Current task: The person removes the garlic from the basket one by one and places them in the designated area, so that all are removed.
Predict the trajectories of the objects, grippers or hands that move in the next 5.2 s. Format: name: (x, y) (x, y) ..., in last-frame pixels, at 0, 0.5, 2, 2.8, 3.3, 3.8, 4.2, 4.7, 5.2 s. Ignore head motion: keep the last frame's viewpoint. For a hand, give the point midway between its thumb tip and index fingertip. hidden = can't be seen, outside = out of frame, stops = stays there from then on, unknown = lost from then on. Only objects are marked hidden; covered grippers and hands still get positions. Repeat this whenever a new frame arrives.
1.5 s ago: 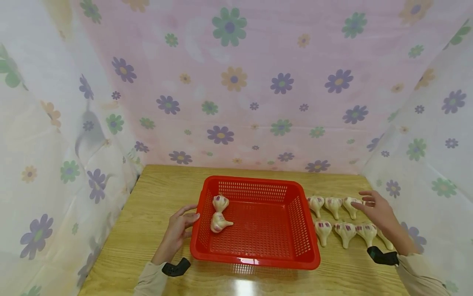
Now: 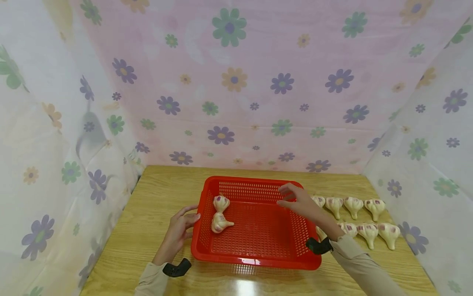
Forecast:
garlic bulb with purple marks: (221, 203) (221, 203) (221, 203) (223, 201) (230, 200) (240, 198) (251, 199) (262, 200) (276, 202)
right hand: (282, 197) (261, 201) (223, 201) (225, 198) (232, 197) (242, 195) (252, 196) (264, 197) (278, 198)

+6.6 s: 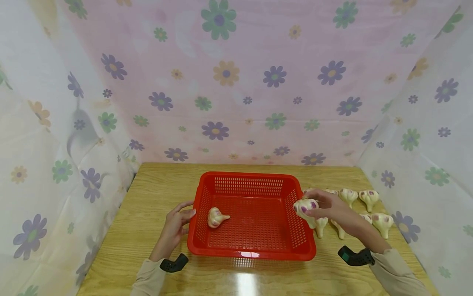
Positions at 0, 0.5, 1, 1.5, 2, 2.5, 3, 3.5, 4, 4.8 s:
garlic bulb with purple marks: (306, 210) (313, 213) (319, 217) (322, 223) (327, 227) (322, 237) stops
right hand: (311, 206) (318, 209) (323, 214) (327, 220) (330, 225) (322, 238) (319, 245) (319, 245) (321, 241) (321, 221)

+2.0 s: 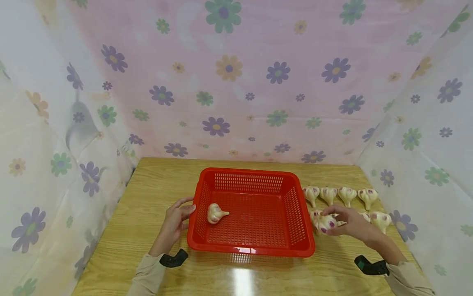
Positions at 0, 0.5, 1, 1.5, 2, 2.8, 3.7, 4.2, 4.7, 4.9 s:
garlic bulb with purple marks: (327, 224) (322, 234) stops
right hand: (329, 223) (322, 236) (318, 243) (318, 242) (320, 239) (321, 219) (275, 208) (251, 211) (234, 211) (228, 213)

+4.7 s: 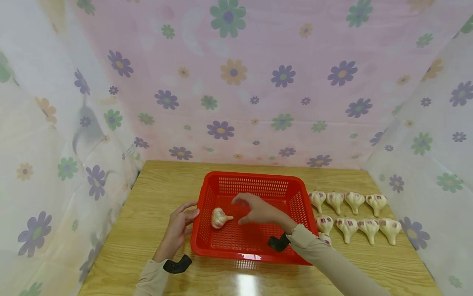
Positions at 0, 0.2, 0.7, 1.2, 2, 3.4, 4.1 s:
garlic bulb with purple marks: (220, 218) (220, 218) (219, 218) (219, 218) (219, 219) (240, 211) (254, 208)
right hand: (238, 215) (232, 218) (223, 223) (221, 221) (221, 222) (241, 213) (256, 209)

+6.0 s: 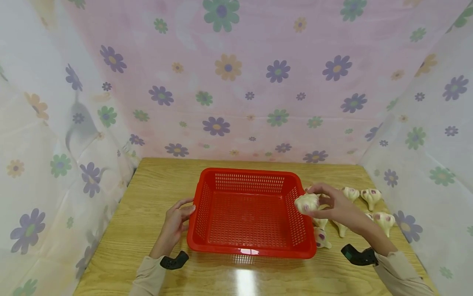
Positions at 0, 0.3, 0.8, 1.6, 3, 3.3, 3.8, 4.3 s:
garlic bulb with purple marks: (307, 204) (317, 210) (329, 217) (343, 230) (346, 243) stops
right hand: (313, 204) (322, 209) (336, 215) (348, 228) (350, 244) (351, 244) (354, 244) (355, 244)

